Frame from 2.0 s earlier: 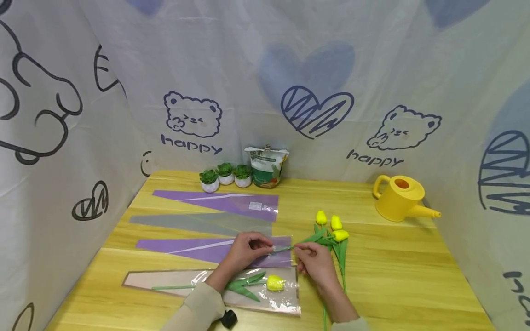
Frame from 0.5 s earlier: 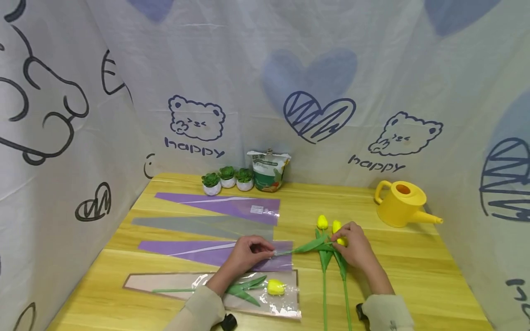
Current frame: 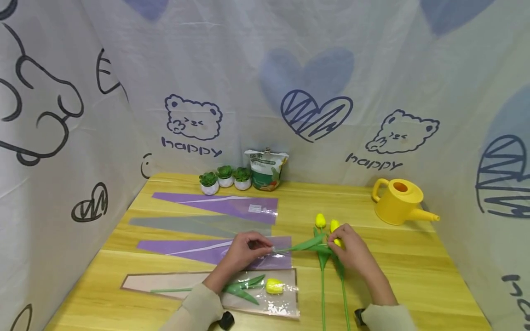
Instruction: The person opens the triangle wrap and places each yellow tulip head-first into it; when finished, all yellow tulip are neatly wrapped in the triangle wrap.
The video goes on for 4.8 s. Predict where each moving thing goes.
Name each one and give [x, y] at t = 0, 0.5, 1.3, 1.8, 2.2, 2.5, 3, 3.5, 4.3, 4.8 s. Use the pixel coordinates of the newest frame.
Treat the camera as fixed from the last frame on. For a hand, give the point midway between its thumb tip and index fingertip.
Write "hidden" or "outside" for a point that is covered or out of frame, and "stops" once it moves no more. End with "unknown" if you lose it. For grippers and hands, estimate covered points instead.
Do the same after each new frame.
yellow tulip: [301, 246] [290, 249] [282, 252] [281, 252] [278, 250] [276, 251] [274, 253] [274, 254] [267, 250] [260, 248]
right hand: [324, 240] [311, 243] [295, 247] [294, 241] [300, 241] [296, 242] [293, 243] [290, 244] [293, 243] [288, 245]

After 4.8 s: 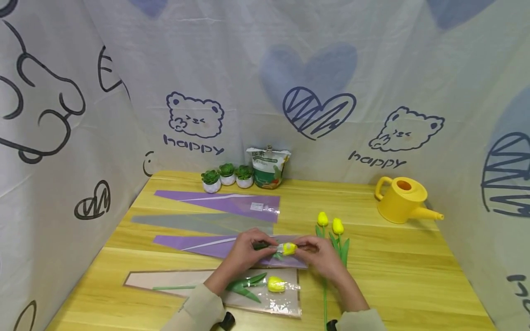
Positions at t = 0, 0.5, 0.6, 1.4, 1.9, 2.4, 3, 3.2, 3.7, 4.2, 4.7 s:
yellow tulip: [262, 246] [260, 247] [260, 248] [250, 251] stops
left hand: [276, 243] [275, 243] [274, 243] [268, 246] [267, 247] [267, 247] [262, 229] [258, 219] [260, 227] stops
right hand: [290, 243] [290, 243] [293, 242] [336, 248] [340, 263] [333, 265] [332, 265] [331, 268] [329, 271] [332, 267] [335, 258]

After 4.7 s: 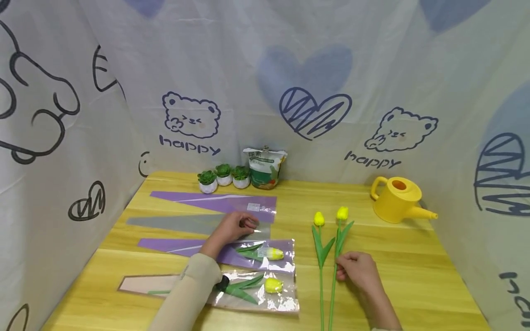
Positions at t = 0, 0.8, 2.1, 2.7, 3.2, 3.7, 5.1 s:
yellow tulip: [337, 258] [337, 257] [346, 248] [351, 235] [351, 225] [345, 220] [311, 221]
grey triangle wrap: [209, 224] [211, 222] [216, 222] [216, 226] [217, 227] [218, 227] [224, 229]
left hand: [255, 224] [256, 223] [257, 219] [258, 221] [258, 221] [260, 222] [268, 224]
right hand: [331, 257] [330, 255] [337, 247] [341, 234] [339, 223] [332, 218] [301, 220]

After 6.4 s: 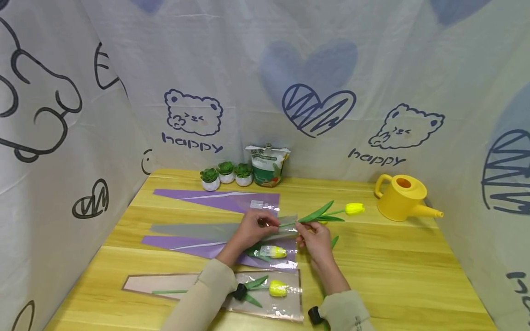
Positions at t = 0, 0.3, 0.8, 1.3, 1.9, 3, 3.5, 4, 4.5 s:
yellow tulip: [303, 221] [303, 222] [300, 235] [301, 235] [301, 235] [302, 233] [298, 232] [290, 229] [286, 230]
right hand: [293, 222] [291, 224] [290, 227] [297, 224] [333, 222] [328, 229] [319, 226] [310, 226] [304, 226]

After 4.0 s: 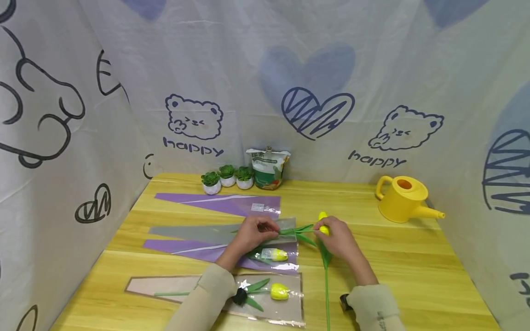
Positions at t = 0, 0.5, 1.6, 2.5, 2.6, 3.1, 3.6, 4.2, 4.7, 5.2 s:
yellow tulip: [291, 232] [286, 232] [287, 233] [285, 234] [286, 233] [283, 233] [266, 228] stops
right hand: [311, 228] [305, 228] [298, 228] [298, 228] [299, 226] [309, 221] [299, 225] [297, 227] [293, 227] [291, 227]

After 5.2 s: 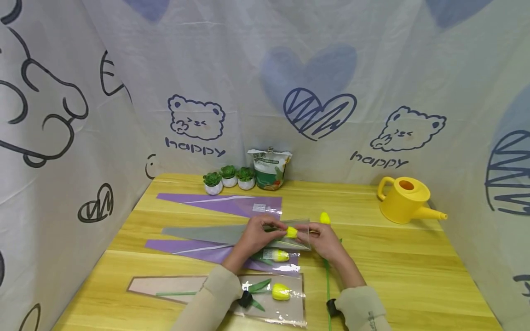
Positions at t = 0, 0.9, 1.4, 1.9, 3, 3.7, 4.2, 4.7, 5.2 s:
yellow tulip: [328, 266] [328, 266] [328, 266] [328, 266] [328, 266] [323, 264] [321, 256] stops
right hand: [293, 228] [295, 226] [298, 226] [305, 227] [326, 262] [320, 262] [318, 254] stops

